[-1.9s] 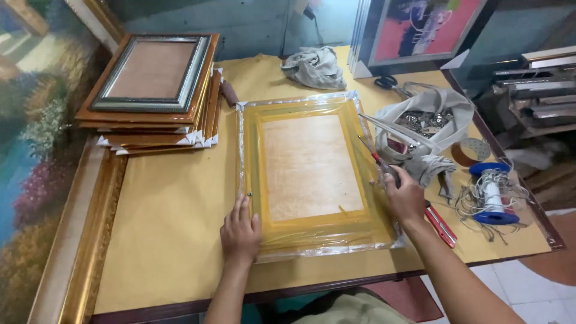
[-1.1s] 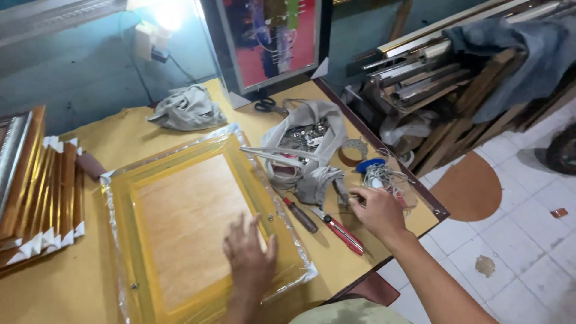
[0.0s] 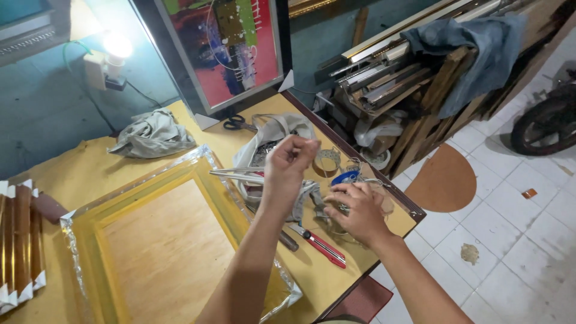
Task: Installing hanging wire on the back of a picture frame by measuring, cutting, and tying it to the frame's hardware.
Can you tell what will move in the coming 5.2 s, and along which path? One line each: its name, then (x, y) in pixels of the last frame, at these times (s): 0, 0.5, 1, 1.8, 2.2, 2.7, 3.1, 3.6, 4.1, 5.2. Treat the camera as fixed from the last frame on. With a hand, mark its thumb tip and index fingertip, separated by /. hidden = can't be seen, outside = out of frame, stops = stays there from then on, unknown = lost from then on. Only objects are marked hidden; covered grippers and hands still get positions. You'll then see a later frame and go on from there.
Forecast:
blue spool of white cord: (348, 184) (319, 206) (333, 198) stops
white hanging cord: (329, 173) (231, 194) (251, 215) (324, 177) (346, 162) (339, 140) (308, 156) (235, 210) (185, 264) (230, 253)
left hand: (316, 143)/(319, 150) (72, 217)/(79, 220) (131, 229)/(124, 224) (302, 175)/(304, 174) (352, 167)/(341, 140) (270, 155)/(275, 170) (184, 182)/(193, 187) (135, 240)/(198, 236) outside outside
right hand: (327, 210)/(327, 201) (322, 173)/(324, 181) (307, 179)/(302, 182) (381, 184)/(381, 174) (370, 145)/(364, 146) (420, 125)/(415, 140) (421, 148)/(416, 152) (199, 226)/(197, 226) (214, 273)/(221, 277) outside

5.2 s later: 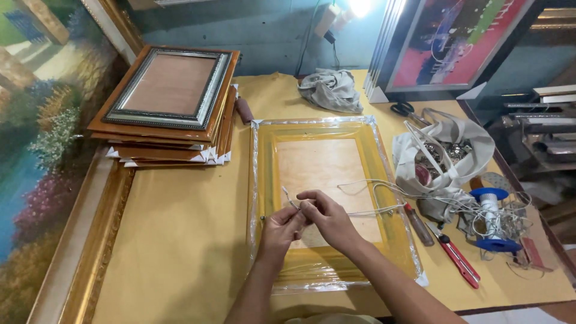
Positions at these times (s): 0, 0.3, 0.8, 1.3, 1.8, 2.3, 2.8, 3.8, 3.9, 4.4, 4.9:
white hanging cord: (351, 213) (347, 215) (337, 217) (337, 218) (335, 219) (335, 218) (333, 219) stops
left hand: (306, 211)/(307, 221) (290, 212)/(295, 210) (280, 214)/(281, 212) (284, 212)/(283, 211) (253, 217)/(252, 214) (262, 218)/(259, 220) (257, 218)/(260, 218) (263, 222)/(259, 220) (261, 221)/(259, 220) (258, 221)/(259, 218) (251, 214)/(251, 214)
right hand: (303, 203)/(297, 200) (295, 211)/(297, 220) (295, 218)/(295, 223) (279, 216)/(279, 214) (274, 215)/(277, 216) (273, 216)/(277, 218) (277, 217)/(281, 217) (266, 221)/(271, 220) (266, 222)/(271, 219) (261, 220)/(265, 219) (263, 221)/(263, 216)

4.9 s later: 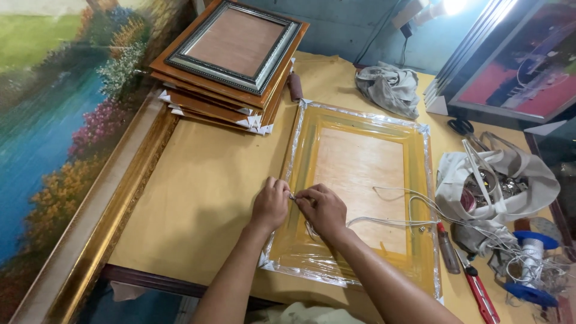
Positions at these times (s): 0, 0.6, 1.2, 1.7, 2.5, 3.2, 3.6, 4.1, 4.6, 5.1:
left hand: (285, 192)/(285, 192) (289, 198)/(292, 198) (289, 202)/(290, 196) (290, 201)/(287, 201) (288, 200)/(287, 197) (294, 201)/(295, 194) (302, 199)/(301, 198) (303, 193)/(298, 200) (292, 184)/(289, 185) (295, 198)/(295, 197)
right hand: (297, 202)/(298, 197) (297, 201)/(297, 196) (297, 200)/(296, 196) (297, 201)/(297, 196) (296, 200)/(297, 198) (304, 199)/(303, 198) (305, 203)/(309, 192) (303, 205)/(303, 196) (306, 196)/(307, 198) (306, 197)/(308, 197)

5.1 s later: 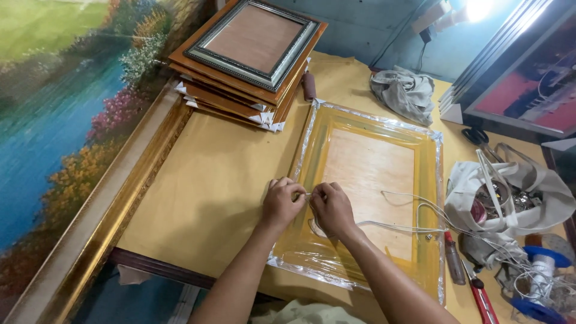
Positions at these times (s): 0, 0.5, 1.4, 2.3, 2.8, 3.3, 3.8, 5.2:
left hand: (303, 196)/(304, 195) (300, 200)/(303, 195) (296, 200)/(296, 197) (303, 197)/(304, 192) (307, 194)/(310, 184) (314, 191)/(311, 188) (309, 191)/(308, 186) (296, 198)/(295, 198)
right hand: (314, 196)/(316, 197) (311, 198)/(313, 198) (308, 200)/(312, 201) (309, 193)/(307, 193) (316, 195)/(322, 179) (316, 188)/(315, 177) (309, 191)/(313, 179) (300, 199)/(305, 189)

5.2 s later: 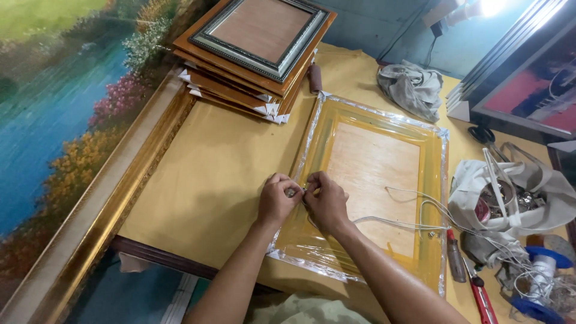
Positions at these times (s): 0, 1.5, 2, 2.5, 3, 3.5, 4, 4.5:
white hanging cord: (370, 219) (368, 217) (369, 216) (372, 217) (374, 217) (390, 219) (359, 223) (356, 227)
left hand: (300, 192)/(299, 192) (300, 196)/(299, 191) (300, 195)/(299, 191) (309, 189)/(308, 187) (312, 184)/(311, 182) (333, 198)/(333, 186) (351, 202)/(351, 201) (349, 202)/(348, 203)
right hand: (304, 193)/(310, 183) (309, 194)/(314, 183) (308, 197)/(312, 185) (316, 192)/(320, 182) (315, 184)/(313, 186) (332, 191)/(335, 186) (367, 190)/(360, 212) (349, 205)/(351, 204)

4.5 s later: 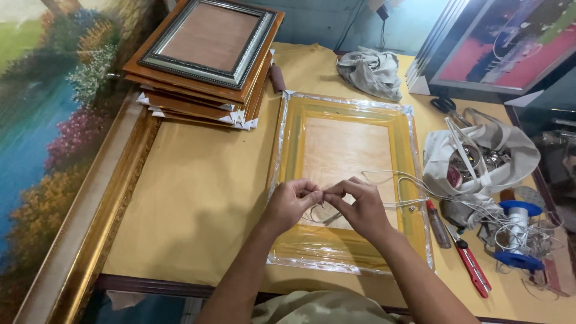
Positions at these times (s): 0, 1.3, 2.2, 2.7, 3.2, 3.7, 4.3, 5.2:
white hanging cord: (333, 217) (339, 212) (336, 216) (333, 217) (333, 216) (327, 217) (355, 206) (348, 205)
left hand: (323, 194)/(322, 195) (326, 197)/(330, 183) (317, 176)/(316, 208) (321, 188)/(321, 187) (317, 184)/(317, 192) (295, 179)/(297, 188) (289, 194)/(281, 183) (278, 194)/(276, 193)
right hand: (323, 197)/(325, 196) (328, 196)/(321, 194) (327, 199)/(327, 192) (329, 197)/(327, 190) (326, 192)/(325, 187) (318, 191)/(319, 189) (303, 190)/(305, 189) (290, 193)/(291, 191)

